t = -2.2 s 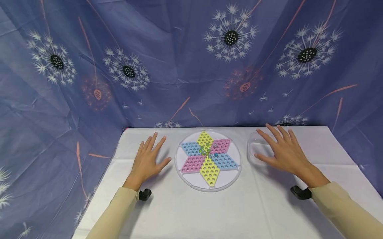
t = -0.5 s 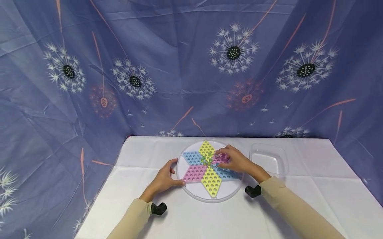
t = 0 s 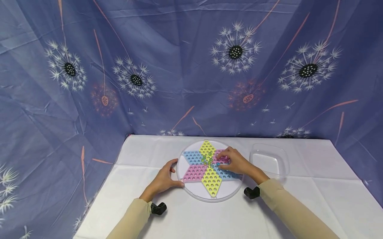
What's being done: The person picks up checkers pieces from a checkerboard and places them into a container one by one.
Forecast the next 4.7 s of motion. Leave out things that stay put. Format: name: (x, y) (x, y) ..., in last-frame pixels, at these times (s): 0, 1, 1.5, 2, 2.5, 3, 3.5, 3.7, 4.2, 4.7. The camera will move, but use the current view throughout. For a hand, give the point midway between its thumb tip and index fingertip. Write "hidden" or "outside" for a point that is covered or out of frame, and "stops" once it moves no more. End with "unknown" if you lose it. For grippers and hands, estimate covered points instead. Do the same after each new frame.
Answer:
blue marble: (218, 165) (218, 165) (219, 164) (219, 157) (217, 149) (221, 147) (237, 145) (245, 145) (257, 147) (256, 149)

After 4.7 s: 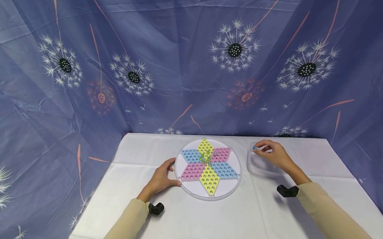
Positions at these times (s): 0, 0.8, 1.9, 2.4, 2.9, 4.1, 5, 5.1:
blue marble: (254, 148) (253, 154) (252, 157) stops
right hand: (258, 149) (256, 155) (256, 152) (257, 149) (253, 144) (232, 139) (218, 145) (218, 146)

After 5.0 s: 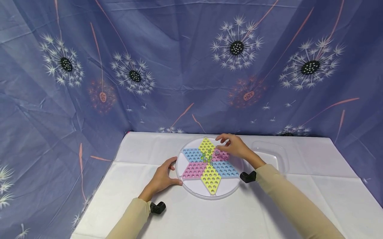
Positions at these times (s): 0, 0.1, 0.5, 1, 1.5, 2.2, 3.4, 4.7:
clear glass marble: (216, 153) (216, 153) (216, 153) (216, 153) (217, 153) (217, 152) (217, 143) (244, 144)
right hand: (220, 144) (220, 145) (219, 148) (220, 153) (220, 154) (221, 154) (220, 146) (247, 146)

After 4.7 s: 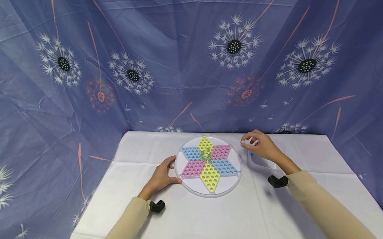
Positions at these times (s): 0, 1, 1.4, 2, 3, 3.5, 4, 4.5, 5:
clear glass marble: (242, 142) (259, 146) (256, 150) (253, 154) (251, 157) stops
right hand: (245, 144) (262, 147) (259, 152) (256, 156) (257, 150) (253, 145) (246, 146) (233, 146) (220, 147)

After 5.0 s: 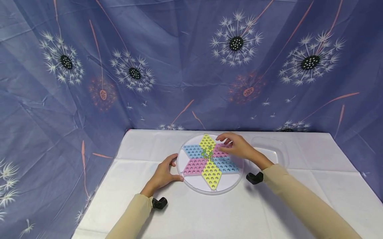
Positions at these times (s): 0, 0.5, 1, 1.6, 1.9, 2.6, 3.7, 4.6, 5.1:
green glass marble: (211, 153) (211, 153) (211, 153) (211, 154) (211, 153) (213, 150) (233, 143) (253, 144) (259, 145)
right hand: (222, 145) (215, 150) (214, 154) (214, 155) (214, 155) (217, 151) (238, 145) (257, 145) (262, 147)

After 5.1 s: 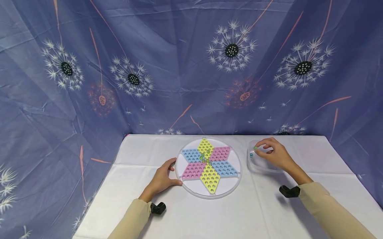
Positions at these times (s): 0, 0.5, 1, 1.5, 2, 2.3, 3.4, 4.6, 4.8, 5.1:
green glass marble: (256, 148) (256, 151) (256, 152) (254, 159) (252, 166) stops
right hand: (259, 150) (260, 153) (260, 153) (259, 151) (258, 149) (254, 148) (222, 149) (213, 162) stops

